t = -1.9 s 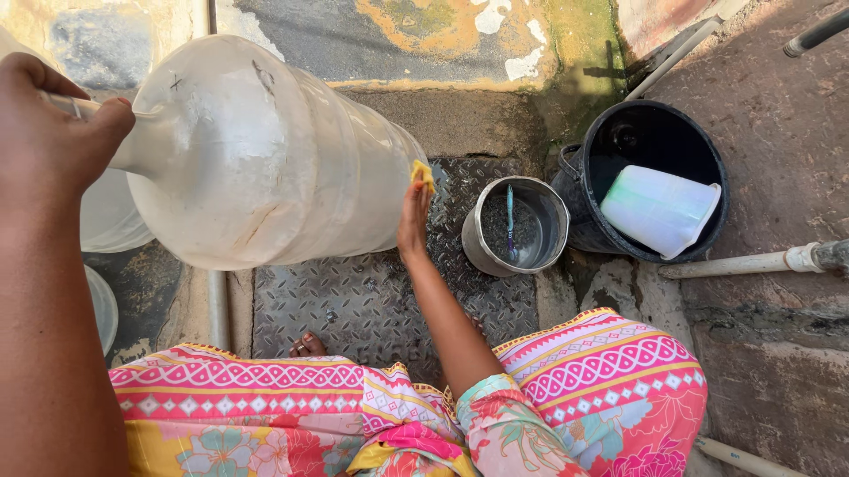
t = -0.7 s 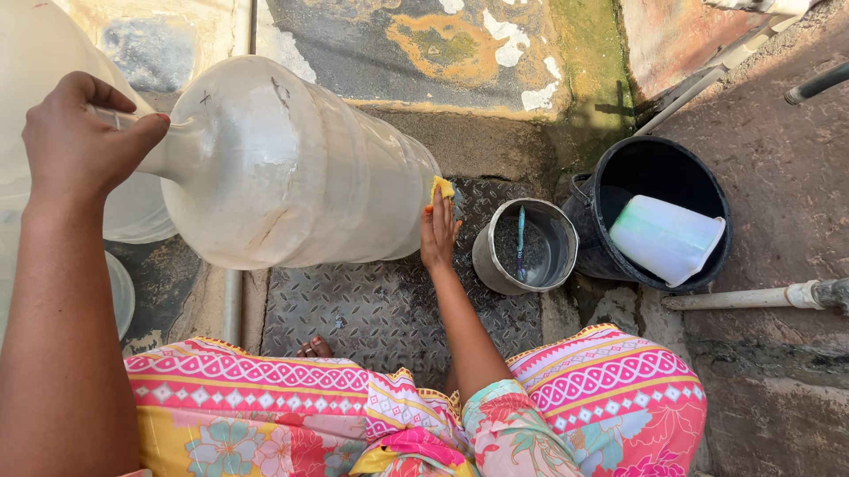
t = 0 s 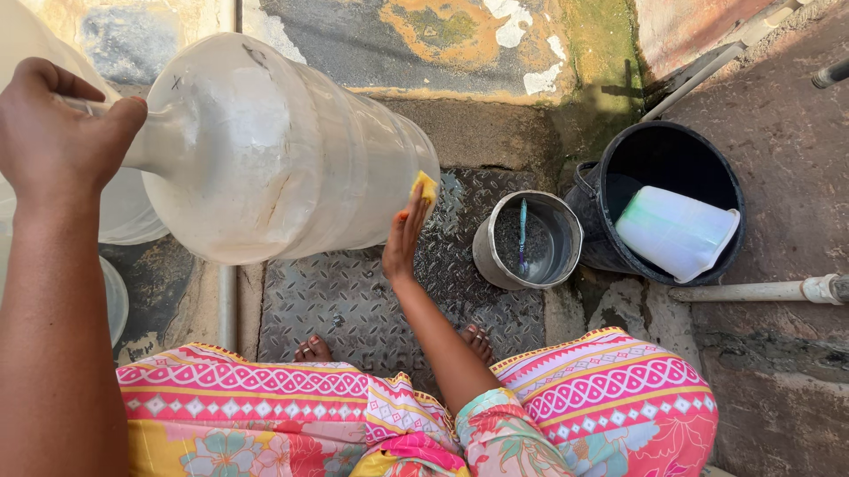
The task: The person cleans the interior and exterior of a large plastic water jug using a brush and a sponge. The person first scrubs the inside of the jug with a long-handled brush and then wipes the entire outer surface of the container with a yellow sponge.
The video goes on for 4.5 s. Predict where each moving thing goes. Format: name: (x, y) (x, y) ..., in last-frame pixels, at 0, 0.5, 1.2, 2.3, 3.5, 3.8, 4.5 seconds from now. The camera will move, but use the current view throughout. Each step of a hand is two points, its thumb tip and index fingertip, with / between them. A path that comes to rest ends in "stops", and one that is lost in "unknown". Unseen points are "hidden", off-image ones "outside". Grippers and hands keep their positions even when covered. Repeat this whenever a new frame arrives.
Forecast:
large translucent plastic water jug: (276, 155) (295, 158) (292, 164) (295, 160) (284, 161) (301, 164) (293, 180)
yellow sponge: (423, 187) (329, 60) (331, 162) (430, 198) (445, 188) (364, 144) (400, 158)
left hand: (125, 117)/(80, 104) (223, 122)/(172, 89) (228, 116)/(178, 86) (205, 121)/(160, 103) (173, 136)/(130, 118) (194, 148)/(152, 112) (219, 154)/(195, 118)
right hand: (401, 216)/(420, 181) (309, 114)/(319, 57) (285, 257)/(313, 177) (407, 221)/(428, 184) (431, 195)/(443, 171) (394, 238)/(369, 162) (465, 194)/(412, 151)

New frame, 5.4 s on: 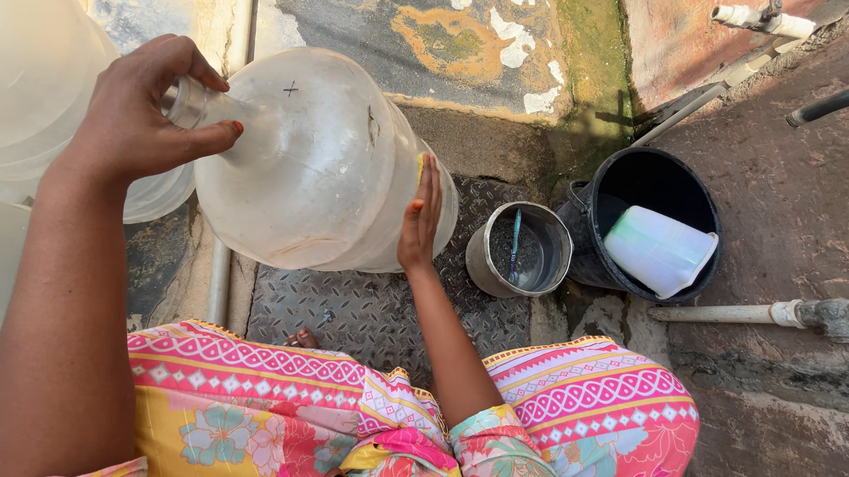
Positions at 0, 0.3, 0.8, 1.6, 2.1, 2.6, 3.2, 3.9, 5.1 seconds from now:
large translucent plastic water jug: (318, 164) (315, 163) (312, 177) (319, 206) (339, 235) (329, 199) (326, 169) (313, 160) (333, 159)
yellow sponge: (422, 168) (440, 186) (448, 196) (346, 88) (345, 97) (335, 174) (327, 218) (333, 238) (426, 172)
left hand: (233, 133)/(210, 95) (238, 130)/(211, 94) (239, 138)/(219, 101) (267, 167)/(254, 130) (298, 188)/(292, 158) (269, 145)/(246, 120) (344, 145)/(292, 121) (268, 118)/(225, 89) (233, 123)/(213, 90)
right hand: (418, 206)/(427, 160) (463, 195)/(452, 172) (460, 196)/(452, 182) (343, 102)/(343, 69) (331, 115)/(336, 86) (298, 253)/(293, 187) (253, 278)/(294, 206) (305, 286)/(311, 245) (420, 207)/(433, 170)

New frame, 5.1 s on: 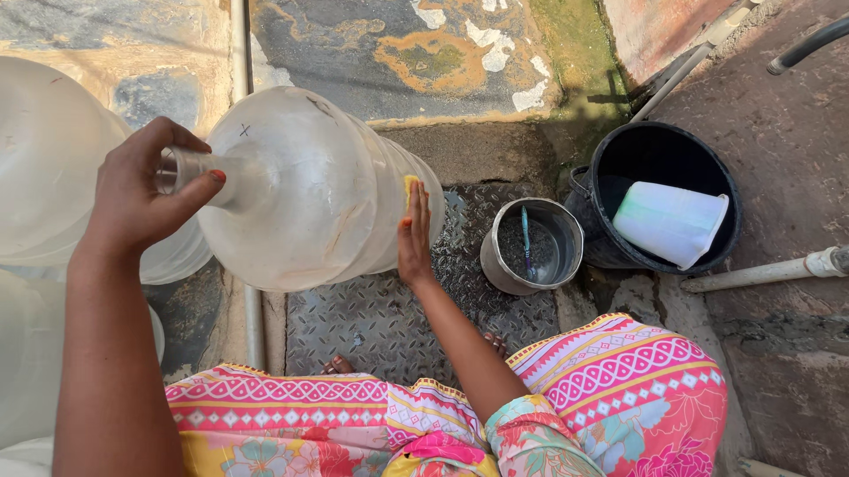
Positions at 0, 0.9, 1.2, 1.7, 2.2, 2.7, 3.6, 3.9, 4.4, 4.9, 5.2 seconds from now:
large translucent plastic water jug: (313, 192) (317, 203) (320, 199) (309, 200) (308, 197) (298, 202) (307, 207) (315, 205) (301, 207) (336, 229) (308, 241)
yellow sponge: (410, 188) (449, 245) (460, 224) (358, 179) (360, 187) (427, 278) (397, 176) (437, 191) (449, 209) (439, 213) (433, 215)
left hand: (217, 178)/(196, 153) (212, 189)/(200, 166) (193, 151)/(177, 144) (154, 150)/(141, 157) (147, 159)/(141, 156) (142, 162)/(138, 158) (169, 165)/(128, 165) (178, 153)/(153, 162) (134, 185)/(123, 186) (194, 206)/(155, 211) (342, 201)/(330, 174)
right hand: (408, 221)/(418, 185) (480, 225)/(440, 221) (503, 211)/(451, 209) (363, 249)/(364, 186) (356, 273)/(359, 199) (473, 249)/(427, 246) (388, 219)/(394, 175) (427, 213)/(433, 180) (419, 236)/(444, 203) (452, 210)/(459, 214) (403, 226)/(444, 207)

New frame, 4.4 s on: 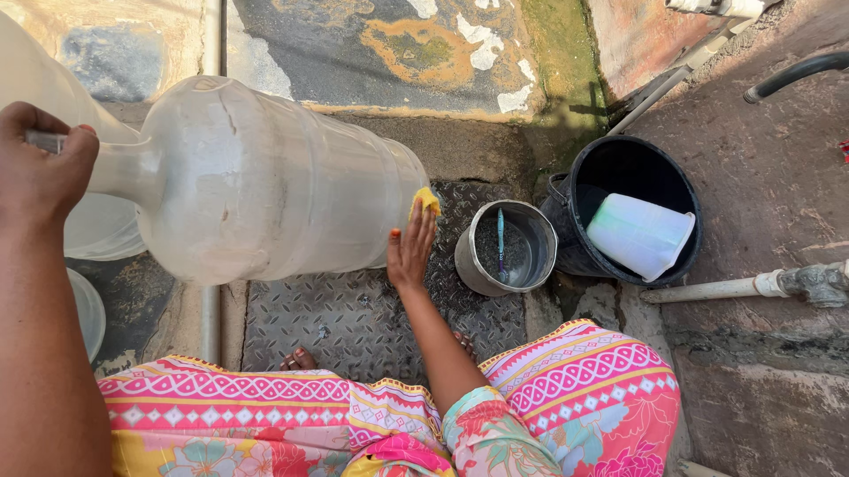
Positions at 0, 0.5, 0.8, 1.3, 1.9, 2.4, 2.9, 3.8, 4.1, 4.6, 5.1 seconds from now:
large translucent plastic water jug: (269, 186) (306, 212) (275, 223) (264, 211) (261, 211) (268, 205) (269, 204) (269, 220) (265, 241) (305, 245) (323, 230)
yellow sponge: (427, 201) (416, 205) (410, 207) (399, 210) (395, 219) hidden hidden (387, 236) (392, 212) (419, 212) (278, 227)
left hand: (77, 144)/(63, 145) (148, 174)/(102, 176) (315, 184)/(303, 153) (348, 184)/(346, 159) (349, 184)/(348, 158) (348, 179)/(347, 155) (348, 179)/(346, 157) (352, 186)/(350, 162) (340, 199)/(343, 186) (233, 209)/(188, 197) (244, 199)/(202, 191)
right hand: (394, 227)/(422, 195) (430, 203)/(436, 207) (378, 215)/(421, 199) (377, 247)/(389, 215) (395, 219)/(402, 213) (399, 246)/(398, 243) (393, 232)/(389, 223) (390, 248)/(382, 229) (394, 218)/(403, 198) (388, 223)/(407, 189) (243, 276)/(257, 219)

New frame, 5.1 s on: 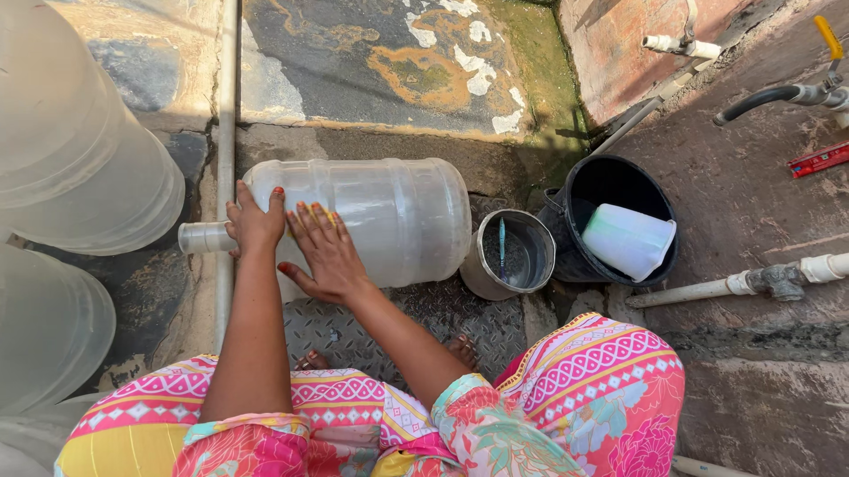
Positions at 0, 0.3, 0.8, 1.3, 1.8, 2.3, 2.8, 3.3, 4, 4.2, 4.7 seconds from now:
large translucent plastic water jug: (352, 225) (344, 224) (345, 226) (347, 222) (354, 218) (351, 208) (348, 217) (350, 215) (352, 219) (350, 212) (346, 225)
yellow sponge: (322, 216) (454, 212) (462, 188) (309, 220) (348, 211) (470, 198) (468, 181) (321, 212) (366, 229) (475, 210) (470, 197)
left hand: (283, 193)/(239, 185) (262, 186)/(224, 187) (271, 188)/(218, 192) (271, 185)/(233, 181) (279, 182)/(246, 175) (253, 193)/(231, 191) (287, 194)/(232, 178) (286, 191)/(234, 175) (286, 190)/(244, 172) (245, 189)/(231, 181) (275, 200)/(223, 195)
right hand: (289, 261)/(303, 209) (420, 218)/(454, 186) (439, 185)/(477, 181) (290, 268)/(301, 210) (311, 261)/(342, 203) (432, 210)/(481, 185) (432, 184)/(474, 172) (307, 265)/(319, 209) (342, 283)/(355, 231) (443, 224)/(474, 204) (466, 190)/(467, 182)

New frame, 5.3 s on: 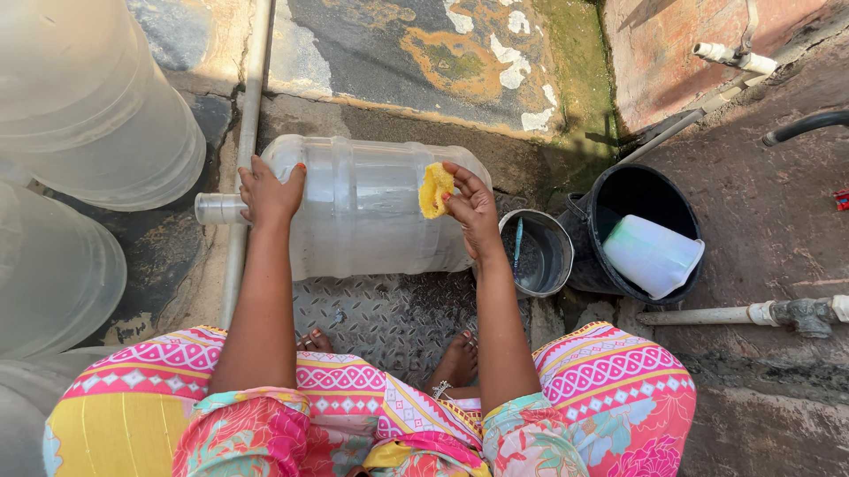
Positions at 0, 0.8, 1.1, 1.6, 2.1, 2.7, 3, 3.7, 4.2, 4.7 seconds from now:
yellow sponge: (435, 189) (443, 192) (347, 174) (495, 180) (440, 172) (455, 201) (489, 229) (339, 220) (412, 198) (494, 213)
left hand: (303, 171)/(252, 152) (306, 164)/(292, 138) (304, 165)/(289, 138) (305, 166)/(292, 140) (305, 166)/(291, 139) (296, 164)/(281, 138) (286, 166)/(252, 174) (305, 172)/(264, 154) (306, 165)/(269, 150) (257, 184)/(258, 202)
right hand: (445, 195)/(448, 164) (434, 199)/(456, 173) (309, 235)/(343, 176) (464, 202)/(493, 177) (430, 203)/(446, 171) (416, 229)/(456, 198) (470, 213)/(484, 215) (347, 247)/(337, 231) (396, 223)/(404, 201) (476, 213)/(497, 209)

